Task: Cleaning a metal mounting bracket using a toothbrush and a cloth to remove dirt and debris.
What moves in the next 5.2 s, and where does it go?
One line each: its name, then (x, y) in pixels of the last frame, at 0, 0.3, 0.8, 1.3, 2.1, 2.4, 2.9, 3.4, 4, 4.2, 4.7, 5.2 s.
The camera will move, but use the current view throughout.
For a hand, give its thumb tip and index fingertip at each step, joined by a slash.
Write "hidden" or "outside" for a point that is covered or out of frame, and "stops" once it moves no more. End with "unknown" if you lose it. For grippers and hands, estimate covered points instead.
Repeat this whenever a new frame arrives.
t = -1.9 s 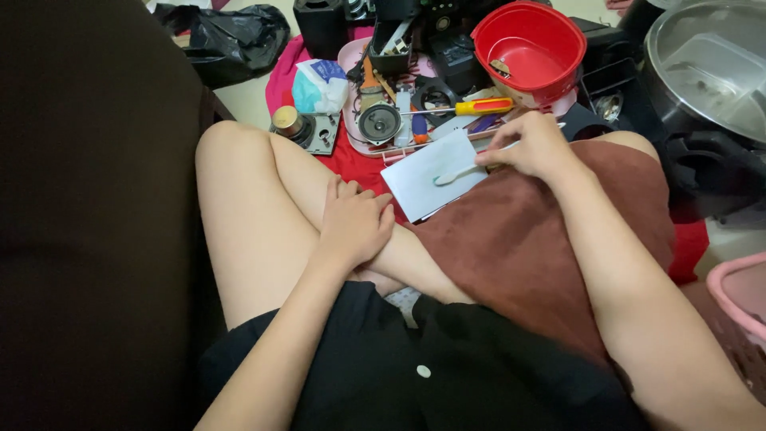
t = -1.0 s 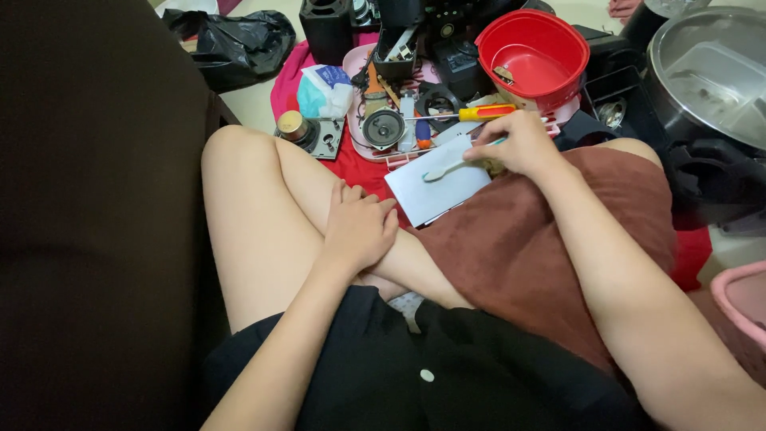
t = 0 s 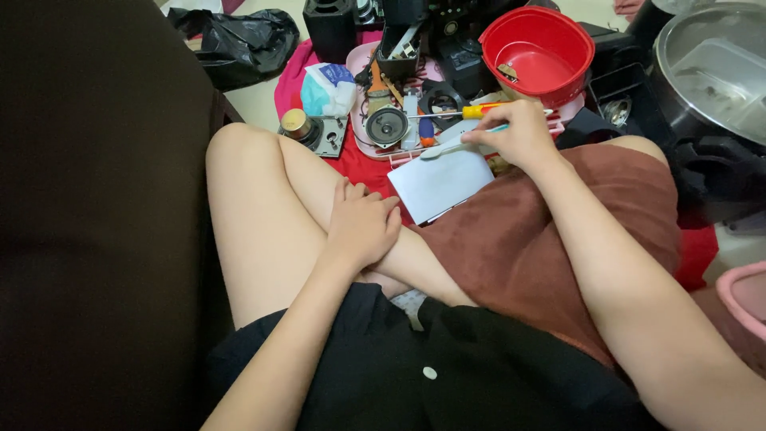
white and teal toothbrush: (479, 136) (461, 157) (462, 157) (490, 171) (513, 153) (509, 152) (509, 171) (504, 166) (505, 170) (503, 172) (496, 168) (497, 183)
left hand: (397, 209)/(396, 201) (396, 209)/(395, 201) (396, 208)/(396, 201) (397, 209)/(397, 202) (401, 211)/(392, 216) (402, 213)/(389, 218) (409, 235)/(394, 228) (406, 232)/(387, 227) (411, 239)/(388, 234) (406, 240)/(387, 234) (408, 238)/(389, 233) (405, 235)/(392, 226)
right hand: (465, 141)/(475, 130) (449, 163)/(459, 150) (448, 165)/(457, 153) (481, 174)/(486, 161) (508, 154)/(517, 142) (502, 156)/(511, 143) (505, 174)/(514, 163) (489, 172)/(500, 160) (487, 175)/(498, 164) (481, 176)/(492, 165) (482, 175)/(492, 163) (487, 192)/(492, 178)

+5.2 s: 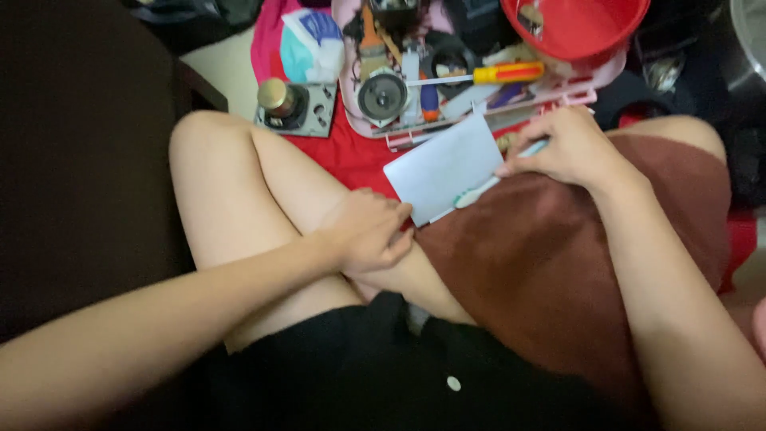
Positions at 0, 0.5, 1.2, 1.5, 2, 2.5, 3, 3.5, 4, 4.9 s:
white and teal toothbrush: (515, 166) (511, 146) (546, 133) (537, 144) (536, 135) (533, 138) (504, 157) (495, 152) (529, 123) (534, 120)
right hand: (503, 178)/(509, 160) (496, 157)/(504, 139) (528, 141)/(539, 128) (517, 152)/(527, 137) (513, 143)/(527, 130) (513, 146)/(525, 129) (483, 166)/(493, 152) (480, 159)/(490, 144) (507, 127)/(522, 116) (513, 121)/(525, 115)

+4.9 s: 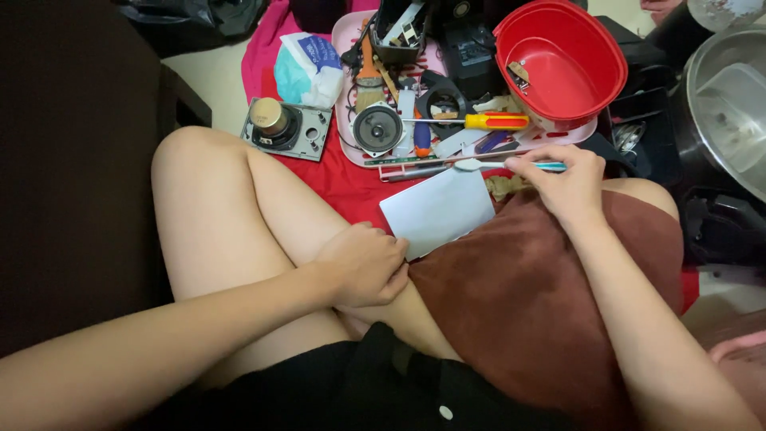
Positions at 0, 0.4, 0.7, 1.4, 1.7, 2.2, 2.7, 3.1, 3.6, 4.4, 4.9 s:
white and teal toothbrush: (527, 165) (504, 184) (497, 188) (497, 187) (499, 187) (499, 187) (497, 184) (515, 179) (555, 144) (538, 157) (511, 175)
left hand: (405, 271)/(385, 262) (395, 273)/(377, 266) (353, 241)/(339, 234) (232, 181)/(228, 176) (235, 187)/(234, 181) (235, 182)/(234, 177) (277, 218)/(270, 203) (348, 218)/(346, 204) (370, 236)/(373, 170) (387, 233)/(388, 204) (383, 237)/(388, 204)
right hand: (506, 163)/(518, 159) (483, 187)/(496, 178) (480, 192)/(493, 183) (485, 189)/(496, 184) (486, 189)/(496, 183) (484, 187)/(495, 184) (485, 185)/(496, 181) (493, 193)/(512, 181) (526, 157)/(546, 147) (508, 163)/(528, 161) (479, 194)/(497, 176)

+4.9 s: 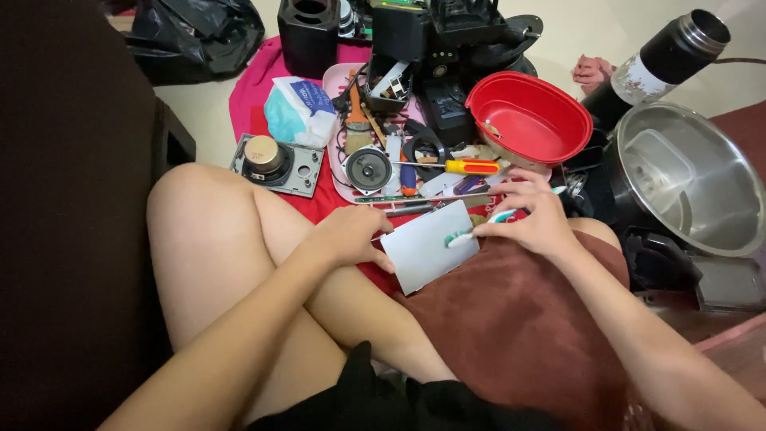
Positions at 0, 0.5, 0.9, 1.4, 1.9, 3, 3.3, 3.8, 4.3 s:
white and teal toothbrush: (503, 217) (508, 204) (508, 208) (502, 220) (502, 218) (502, 207) (488, 222) (489, 215) (523, 217)
right hand: (474, 232)/(490, 217) (488, 210)/(506, 198) (483, 215)/(503, 203) (471, 233)/(488, 215) (474, 234)/(495, 218) (475, 215)/(497, 205) (458, 241)/(479, 224) (459, 233)/(481, 218) (496, 233)/(516, 216)

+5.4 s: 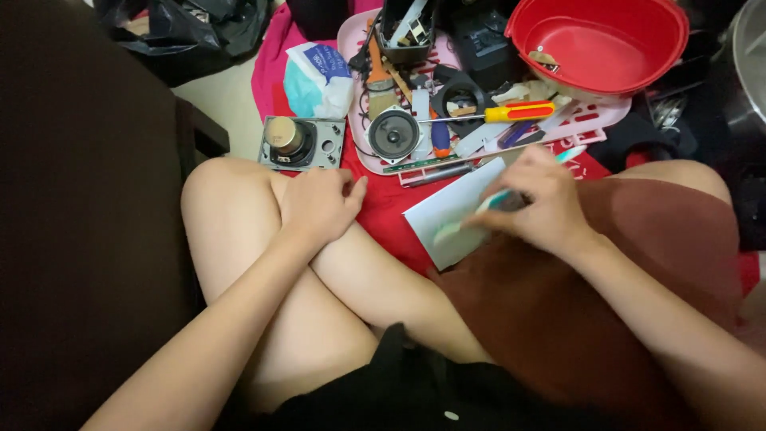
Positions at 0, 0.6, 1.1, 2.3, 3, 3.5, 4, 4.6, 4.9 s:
white and teal toothbrush: (503, 196) (504, 205) (506, 199) (501, 206) (547, 170) (589, 147) (589, 131) (578, 139) (583, 128)
light grey speaker casing: (457, 215) (457, 215) (457, 215) (457, 215) (457, 215) (457, 215) (479, 214) (483, 198) (488, 202)
left hand: (364, 182)/(348, 199) (363, 181)/(346, 203) (364, 181)/(347, 204) (362, 181)/(347, 203) (358, 181)/(347, 197) (406, 167)/(410, 178) (505, 160)/(513, 160) (531, 203)/(511, 202) (554, 214)/(527, 219)
right hand: (468, 219)/(489, 200) (469, 228)/(492, 206) (469, 219)/(493, 201) (463, 227)/(485, 210) (506, 175)/(530, 168) (554, 137)/(581, 137) (561, 120)/(576, 127) (547, 125)/(564, 134) (565, 118)/(576, 127)

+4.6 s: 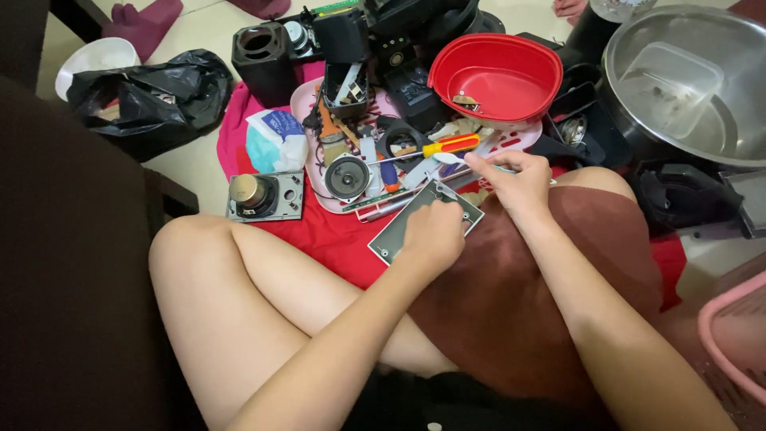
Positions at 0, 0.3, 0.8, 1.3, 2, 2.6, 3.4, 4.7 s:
white and teal toothbrush: (491, 168) (493, 158) (503, 164) (491, 188) (483, 210) (493, 195) (482, 199) (468, 206)
light grey speaker casing: (421, 227) (424, 230) (423, 217) (413, 238) (412, 238) stops
left hand: (465, 226)/(450, 228) (483, 233)/(464, 241) (383, 207)/(404, 211) (383, 221)/(408, 258) (380, 217)/(405, 244) (379, 218)/(404, 249) (346, 220)/(395, 229) (312, 230)/(301, 259)
right hand: (463, 160)/(480, 165) (477, 152)/(488, 158) (488, 140)/(489, 169) (482, 165)/(487, 189) (470, 174)/(483, 214) (504, 163)/(493, 195) (488, 164)/(482, 197) (471, 170)/(480, 210)

